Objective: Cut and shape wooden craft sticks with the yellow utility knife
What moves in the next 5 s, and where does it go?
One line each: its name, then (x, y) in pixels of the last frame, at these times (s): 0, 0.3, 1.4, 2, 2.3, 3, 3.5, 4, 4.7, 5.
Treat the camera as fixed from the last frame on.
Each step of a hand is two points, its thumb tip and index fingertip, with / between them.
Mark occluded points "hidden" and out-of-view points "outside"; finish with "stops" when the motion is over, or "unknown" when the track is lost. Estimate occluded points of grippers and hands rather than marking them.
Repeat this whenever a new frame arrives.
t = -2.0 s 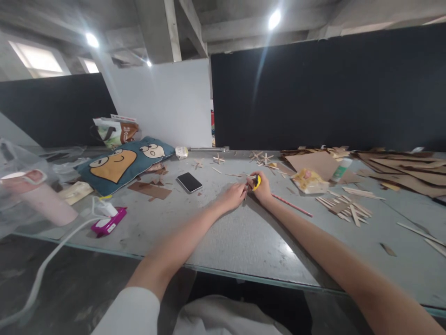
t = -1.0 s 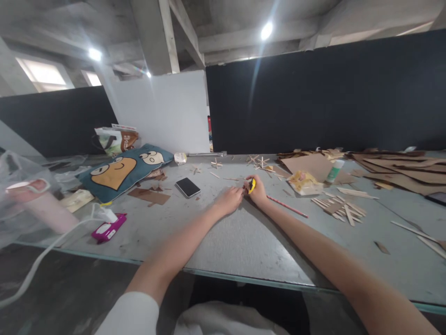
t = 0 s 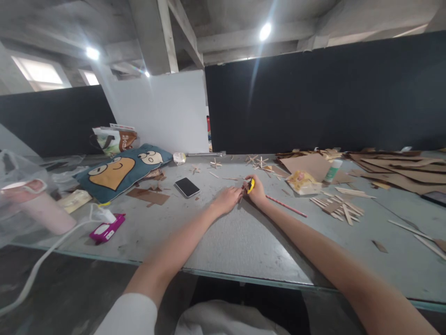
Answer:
yellow utility knife: (252, 186) (252, 186) (251, 186) (251, 186) (242, 194) (238, 193) (239, 192) stops
wooden craft stick: (243, 188) (244, 188) (244, 188) (242, 185) (233, 184) (230, 183) stops
left hand: (241, 195)/(242, 198) (241, 195)/(242, 197) (240, 196)/(243, 198) (235, 193)/(239, 194) (231, 191)/(233, 191) (229, 182)/(227, 186) (232, 178)/(230, 186) (232, 178)/(231, 187) (234, 179)/(232, 188) (234, 181)/(232, 188)
right hand: (242, 183)/(246, 180) (242, 183)/(246, 180) (242, 184)/(246, 180) (241, 182)/(244, 180) (234, 190)/(233, 187) (237, 195)/(231, 188) (235, 195)/(233, 188) (234, 196)/(233, 187) (234, 192)/(234, 188) (235, 192)/(234, 187)

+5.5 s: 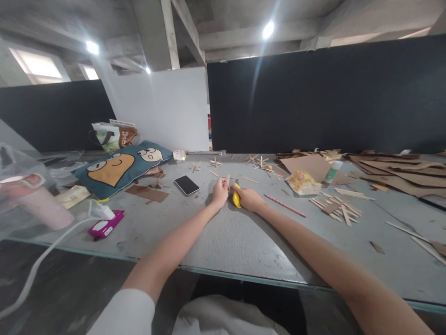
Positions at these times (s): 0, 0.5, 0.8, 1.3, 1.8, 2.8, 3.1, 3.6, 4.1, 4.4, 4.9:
wooden craft stick: (228, 181) (233, 180) (237, 182) (239, 182) (240, 183) (239, 182) (239, 182) (233, 181) (238, 186) stops
left hand: (227, 181)/(227, 183) (233, 186)/(236, 185) (234, 188)/(239, 186) (235, 188)/(240, 186) (236, 190)/(241, 185) (236, 192)/(242, 187) (236, 192)/(242, 185) (233, 186)/(236, 182) (234, 190)/(238, 184) stops
right hand: (236, 198)/(230, 192) (237, 187)/(236, 186) stops

